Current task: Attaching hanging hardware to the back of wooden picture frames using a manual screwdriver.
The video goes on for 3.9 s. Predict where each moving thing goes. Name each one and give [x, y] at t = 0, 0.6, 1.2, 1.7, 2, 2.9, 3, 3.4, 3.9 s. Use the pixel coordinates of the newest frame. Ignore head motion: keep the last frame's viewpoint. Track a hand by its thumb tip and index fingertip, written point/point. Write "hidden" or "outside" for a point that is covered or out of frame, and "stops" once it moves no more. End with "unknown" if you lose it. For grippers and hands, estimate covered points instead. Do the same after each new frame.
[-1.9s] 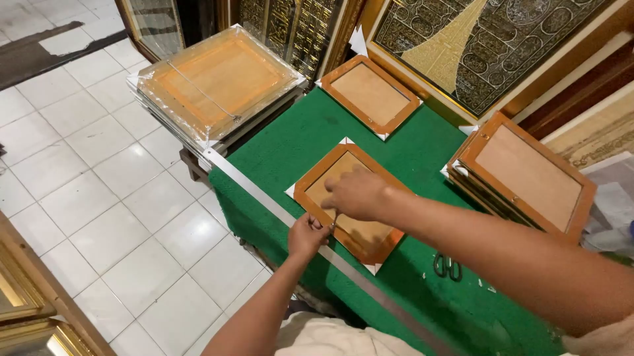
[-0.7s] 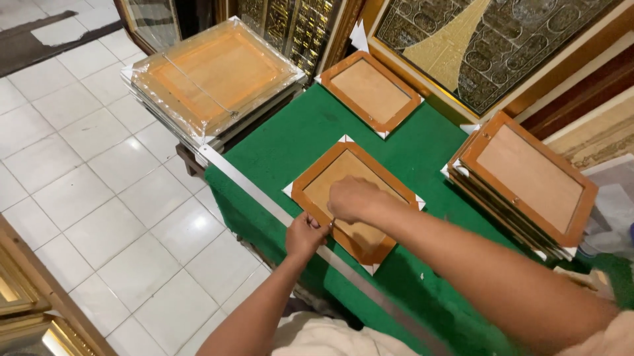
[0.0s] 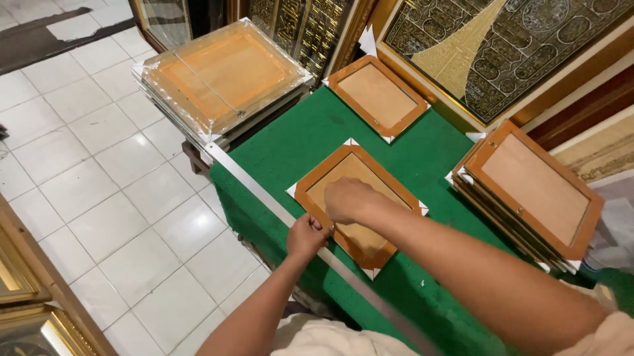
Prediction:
red-handled screwdriver: [335, 224] [333, 225] [338, 220] [335, 219] [341, 214] [404, 178] [397, 179] [404, 223] [381, 236]
wooden picture frame with white corners: [357, 208] [357, 207] [360, 208] [356, 207] [358, 207] [352, 205] [350, 207] [356, 204] [360, 191]
left hand: [333, 231]/[320, 229] [330, 233]/[318, 230] [331, 232]/[320, 230] [332, 229]/[319, 228] [333, 229]/[319, 229] [343, 243]/[322, 239] [341, 240]/[321, 237] [328, 203]/[307, 193] [351, 203]/[345, 176]
right hand: [338, 210]/[341, 214] [336, 218]/[340, 217] [341, 209]/[348, 211] [343, 214]/[342, 218] [344, 202]/[351, 207] [401, 190]/[397, 193] [396, 193]/[395, 196] [400, 244]/[389, 237] [366, 254]/[364, 242]

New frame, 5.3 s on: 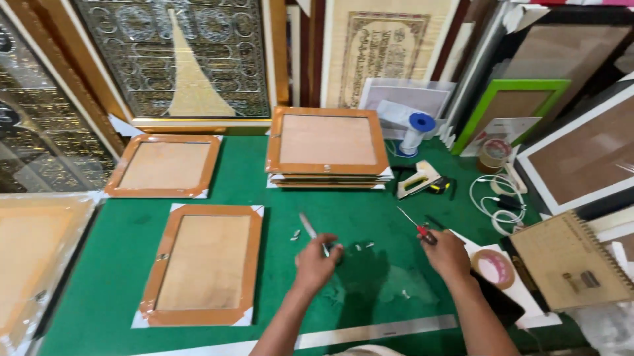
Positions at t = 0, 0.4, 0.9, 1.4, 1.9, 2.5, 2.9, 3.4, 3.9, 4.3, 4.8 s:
red-handled screwdriver: [421, 229] [419, 222] [422, 213] [371, 238] [382, 233] [299, 259] [215, 297] [204, 314] [232, 314] [219, 315] [215, 324]
small metal hanger with screw: hidden hidden hidden [346, 249] [352, 248] [282, 280] [205, 322] [198, 339] [221, 342] [201, 325] [199, 320]
left hand: [339, 247]/[336, 239] [395, 244]/[394, 242] [405, 242]/[402, 236] [343, 250]/[345, 250] [353, 253]/[352, 251] [281, 283]/[277, 283] [205, 325]/[202, 326] [196, 341]/[196, 343] [217, 346]/[216, 347] [203, 328]/[202, 326] [200, 325]/[199, 321]
right hand: [422, 242]/[424, 240] [426, 230]/[425, 224] [421, 222]/[421, 226] [376, 246]/[374, 240] [382, 243]/[387, 244] [300, 277]/[295, 273] [214, 319]/[210, 315] [205, 337]/[202, 333] [226, 340]/[232, 332] [232, 322]/[229, 304] [229, 334]/[225, 313]

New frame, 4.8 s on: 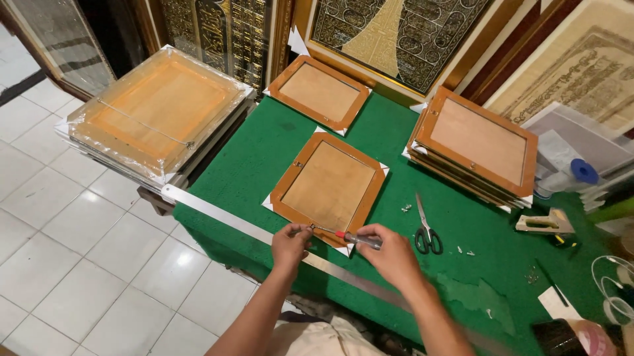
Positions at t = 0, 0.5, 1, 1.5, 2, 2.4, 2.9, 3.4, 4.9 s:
red-handled screwdriver: [347, 236] [346, 234] [341, 228] [327, 208] [325, 210] [321, 214] [323, 210] [314, 219] [320, 209]
left hand: [311, 231]/[308, 228] [311, 228]/[308, 225] [309, 227]/[307, 224] [308, 220]/[312, 217] [307, 219]/[310, 216] [306, 229]/[305, 233] stops
right hand: [358, 250]/[356, 233] [359, 251]/[356, 233] [352, 237]/[351, 226] [341, 204]/[333, 200] [337, 206]/[328, 201] [328, 211]/[323, 210] [337, 211]/[319, 198] [324, 200]/[330, 204] [328, 206]/[327, 191]

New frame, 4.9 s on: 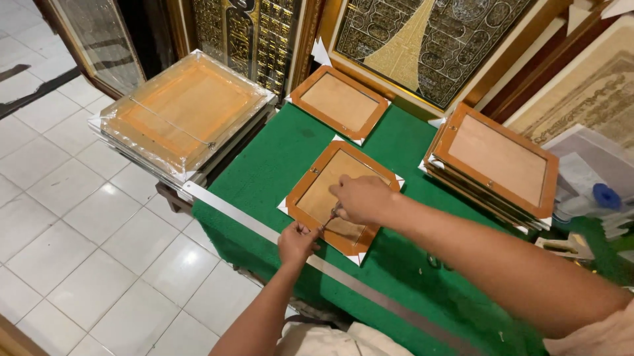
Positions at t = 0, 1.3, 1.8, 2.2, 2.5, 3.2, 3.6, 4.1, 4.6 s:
right hand: [340, 211]/[341, 197] [330, 214]/[339, 211] [331, 209]/[339, 205] [347, 208]/[342, 215] [332, 210]/[342, 219] [337, 206]/[339, 218] [336, 220]/[342, 219] [345, 212]/[338, 213] [342, 214]/[336, 196]

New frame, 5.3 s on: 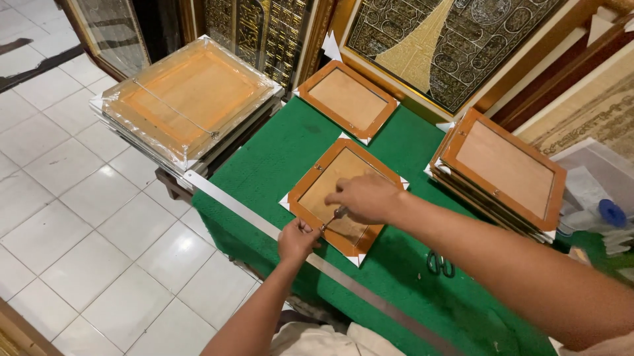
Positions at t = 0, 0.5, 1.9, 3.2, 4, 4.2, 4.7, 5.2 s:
red-handled screwdriver: [338, 213] [335, 217] [342, 212] [386, 220] [404, 179] [460, 224] [547, 354] [578, 252]
wooden picture frame with white corners: [345, 198] [344, 198] [346, 197] [345, 195] [331, 184] [381, 204] [468, 285] [504, 203]
small metal hanger with screw: [322, 227] [322, 228] [323, 227] [328, 217] [269, 174] [323, 175] [427, 234] [459, 163]
left hand: [321, 232]/[312, 234] [321, 232]/[311, 233] [322, 230]/[310, 233] [332, 215]/[325, 215] [271, 170]/[269, 176] [327, 175]/[322, 182] [425, 230]/[422, 233] [462, 162]/[456, 153]
right hand: [349, 211]/[332, 202] [340, 211]/[350, 222] [358, 216]/[343, 200] [386, 243]/[379, 228] [394, 197]/[391, 185] [444, 239]/[444, 229] [520, 353]/[521, 344] [558, 259]/[558, 251]

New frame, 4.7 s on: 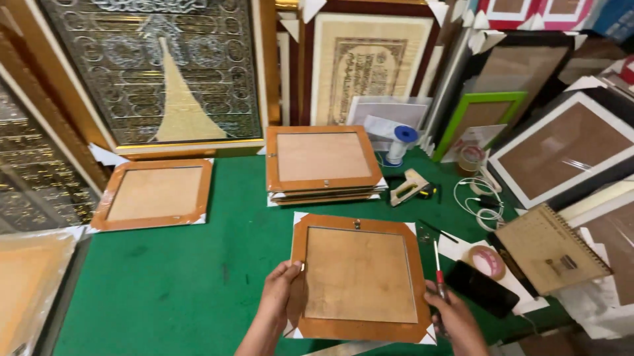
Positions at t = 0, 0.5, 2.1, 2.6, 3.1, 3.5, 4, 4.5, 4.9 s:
red-handled screwdriver: [440, 278] [405, 185] hidden hidden [311, 262] [233, 214] [201, 180] [223, 221] [267, 277]
wooden picture frame with white corners: [360, 277] [337, 190] [326, 152] stops
wooden picture frame with white corners: [154, 194] [154, 194] [154, 194] [154, 194] [154, 194] [154, 194] [158, 189] [172, 228] [211, 280]
small metal hanger with screw: [301, 267] [283, 187] [281, 149] stops
left hand: [299, 263]/[298, 268] [284, 186]/[276, 180] [248, 335]/[216, 318] [247, 335]/[216, 316] [206, 322]/[195, 315] [117, 270]/[84, 263] [119, 208]/[101, 208] [123, 253]/[100, 247] [157, 315]/[132, 302]
right hand: [425, 295]/[424, 283] [398, 201]/[396, 193] unknown

